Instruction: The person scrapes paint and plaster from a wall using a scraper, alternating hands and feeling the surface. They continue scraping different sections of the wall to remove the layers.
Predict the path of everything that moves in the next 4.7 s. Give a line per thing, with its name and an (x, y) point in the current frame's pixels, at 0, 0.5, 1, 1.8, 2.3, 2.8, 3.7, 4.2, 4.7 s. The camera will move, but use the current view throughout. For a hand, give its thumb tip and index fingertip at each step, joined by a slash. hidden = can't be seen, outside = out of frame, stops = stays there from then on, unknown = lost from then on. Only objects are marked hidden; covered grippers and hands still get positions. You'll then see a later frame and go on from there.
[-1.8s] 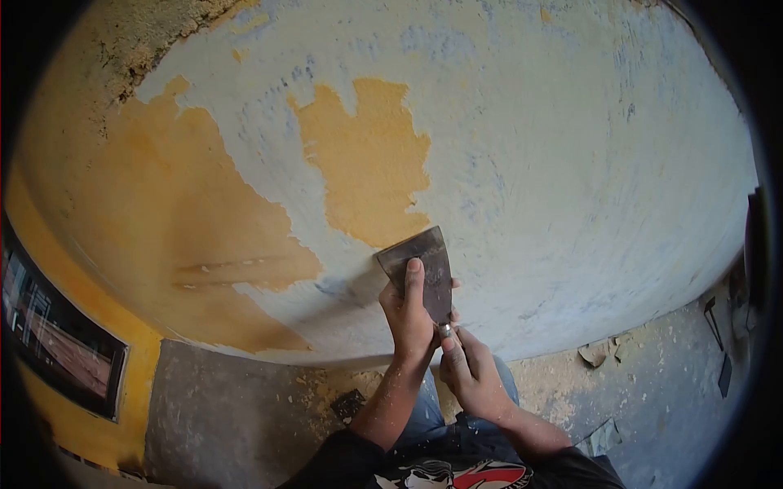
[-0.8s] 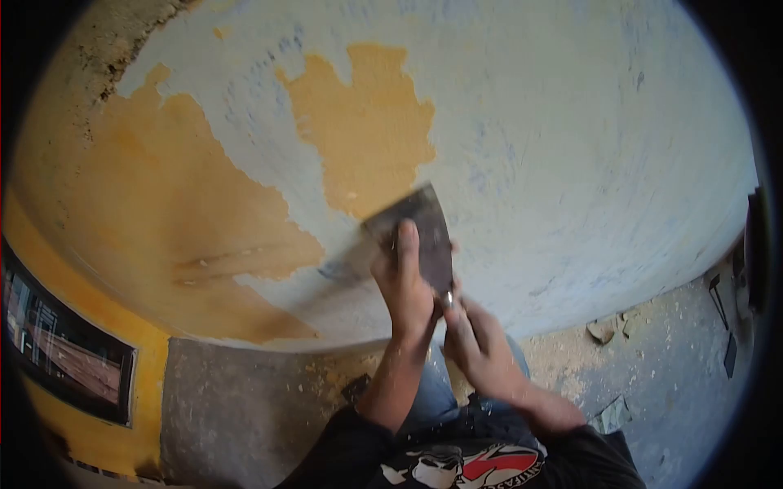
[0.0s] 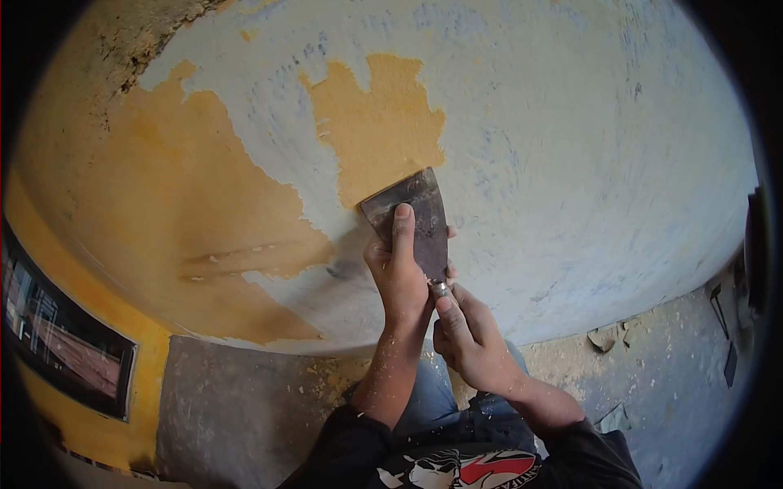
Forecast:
metal paint scraper with wooden handle: (423, 236) (433, 230) (439, 216) (444, 207) (423, 179) (406, 169) (408, 204) (496, 355) (491, 375)
left hand: (402, 204)/(426, 217) (415, 198)/(440, 213) (416, 176)/(439, 190) (415, 149)/(443, 158) (393, 137)/(424, 143) (371, 128)/(406, 129) (380, 163)/(413, 164) (477, 347)/(500, 342) (458, 402)/(460, 384)
right hand: (442, 299)/(431, 314) (456, 292)/(440, 311) (465, 277)/(447, 302) (472, 267)/(455, 295) (454, 248)/(437, 265) (445, 235)/(423, 262) (440, 267)/(421, 270) (530, 411)/(535, 376) (498, 371)/(501, 362)

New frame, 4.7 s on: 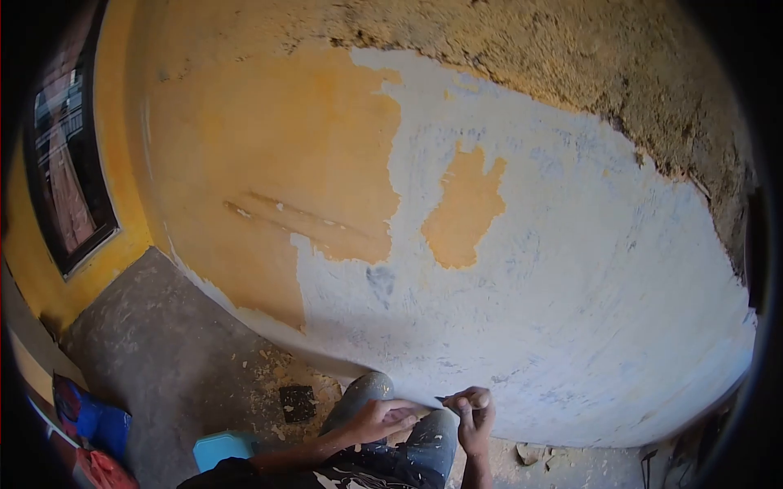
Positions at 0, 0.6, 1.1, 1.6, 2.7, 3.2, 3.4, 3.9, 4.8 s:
metal paint scraper with wooden handle: (453, 401) (558, 193) (551, 163) (524, 195) (542, 217) (528, 284) (549, 269) (513, 250) (518, 244)
left hand: (413, 418)/(418, 407) (459, 206)/(464, 181) (526, 150)/(534, 139) (503, 175)/(508, 164) (504, 198)/(524, 179) (495, 275)/(521, 274) (519, 256)/(539, 256) (495, 249)/(519, 251) (495, 232)/(515, 233)
right hand: (461, 398)/(464, 395) (626, 117)/(615, 146) (583, 88)/(589, 123) (539, 124)/(541, 143) (611, 196)/(586, 215) (574, 345)/(569, 342) (619, 346)/(586, 353) (584, 305)/(565, 322) (588, 283)/(572, 303)

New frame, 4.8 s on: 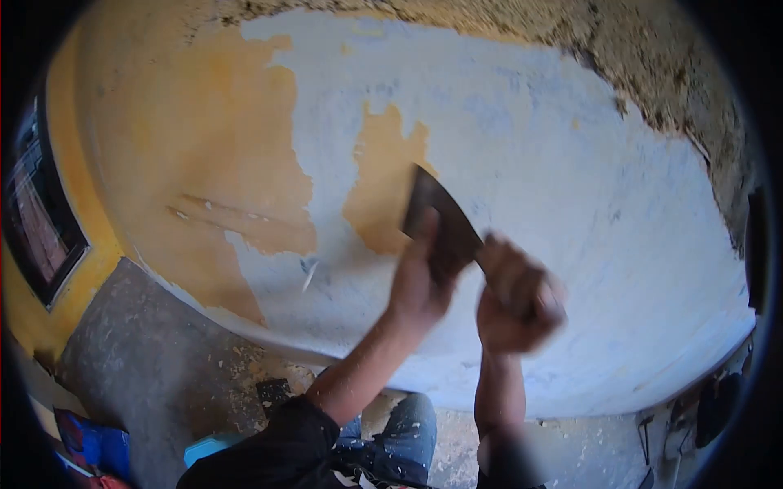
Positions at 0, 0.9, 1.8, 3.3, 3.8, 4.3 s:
metal paint scraper with wooden handle: (450, 227) (463, 232) (403, 300) (403, 291) (407, 288) (409, 278)
left hand: (422, 211)/(453, 210) (442, 217)/(471, 222) (397, 274)/(419, 280) (397, 263)/(417, 275) (400, 258)/(421, 268) (402, 251)/(424, 260)
right hand: (552, 283)/(530, 307) (555, 303)/(531, 320) (405, 353)/(398, 342) (409, 341)/(397, 342) (414, 340)/(402, 340) (420, 332)/(407, 334)

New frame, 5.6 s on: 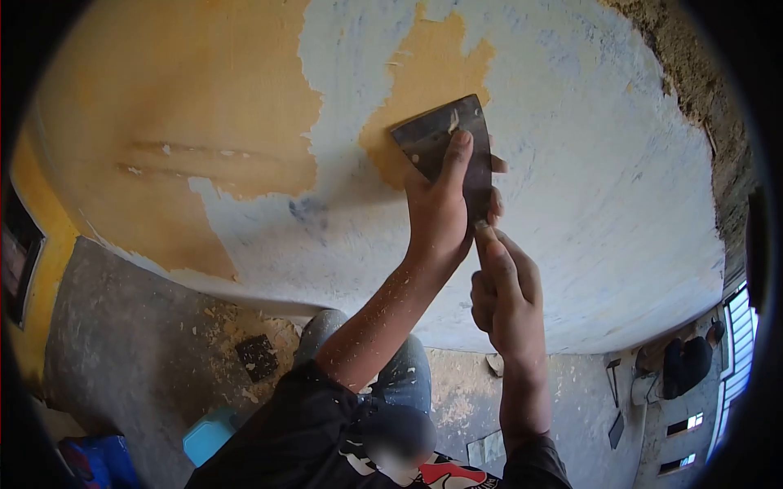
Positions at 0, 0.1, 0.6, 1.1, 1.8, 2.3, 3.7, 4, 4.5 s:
metal paint scraper with wooden handle: (470, 169) (479, 194) (494, 169) (489, 163) (495, 156) (513, 138) (639, 95) (626, 34) (612, 52)
left hand: (466, 144)/(480, 149) (475, 154)/(492, 165) (493, 131)/(508, 139) (483, 144)/(499, 154) (487, 114)/(507, 125) (504, 94)/(522, 107) (316, 398)/(297, 372) (320, 377)/(302, 350) (488, 19)/outside
right hand: (494, 245)/(464, 241) (503, 261)/(473, 250) (525, 242)/(490, 233) (510, 242)/(482, 236) (526, 234)/(500, 218) (558, 218)/(524, 198) unknown

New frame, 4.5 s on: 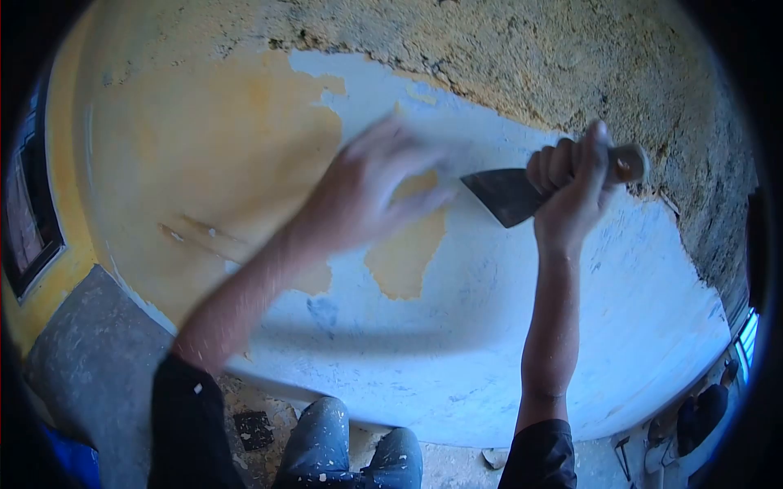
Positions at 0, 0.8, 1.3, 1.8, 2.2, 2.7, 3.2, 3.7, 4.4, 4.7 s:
metal paint scraper with wooden handle: (519, 193) (510, 195) (513, 201) (500, 221) (471, 245) (452, 286) (375, 487) (480, 473) (443, 459) (408, 452)
left hand: (436, 189)/(447, 164) (476, 180)/(481, 164) (485, 187)/(482, 169) (476, 205)/(481, 190) (449, 236)/(454, 219) (421, 280)/(423, 271) (350, 483)/(348, 472) outside (353, 472)/(360, 458) (318, 444)/(320, 424)
right hand: (592, 123)/(577, 157) (576, 122)/(570, 181) (557, 135)/(551, 189) (578, 156)/(569, 214) (534, 182)/(533, 238) (467, 274)/(467, 284) outside outside/(454, 485) (437, 482)/(427, 485) (412, 477)/(400, 482)

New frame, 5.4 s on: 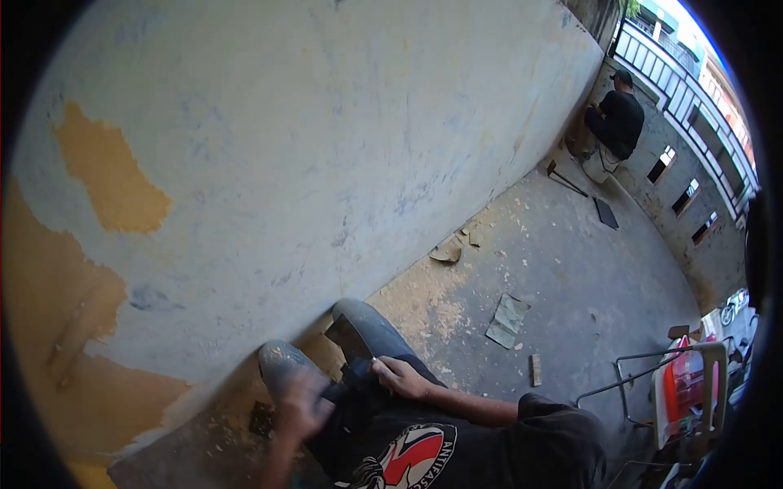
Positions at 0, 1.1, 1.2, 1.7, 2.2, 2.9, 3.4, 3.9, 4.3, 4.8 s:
metal paint scraper with wooden handle: (360, 370) (200, 255) (198, 253) (198, 247) (196, 246) (201, 243) (195, 237) (189, 232) (167, 218) (170, 220)
left hand: (330, 404)/(325, 381) (185, 249)/(209, 231) (183, 245)/(207, 231) (178, 236)/(202, 222) (180, 235)/(205, 220) (180, 233)/(203, 215) (177, 228)/(203, 210) (172, 224)/(194, 202) (149, 217)/(173, 194) (155, 213)/(183, 194)
right hand: (376, 366)/(374, 374) (238, 292)/(244, 305) (236, 289)/(243, 306) (228, 280)/(236, 298) (232, 282)/(239, 299) (236, 275)/(243, 293) (224, 270)/(232, 288) (225, 266)/(236, 287) (208, 257)/(221, 278) (200, 255)/(212, 274)

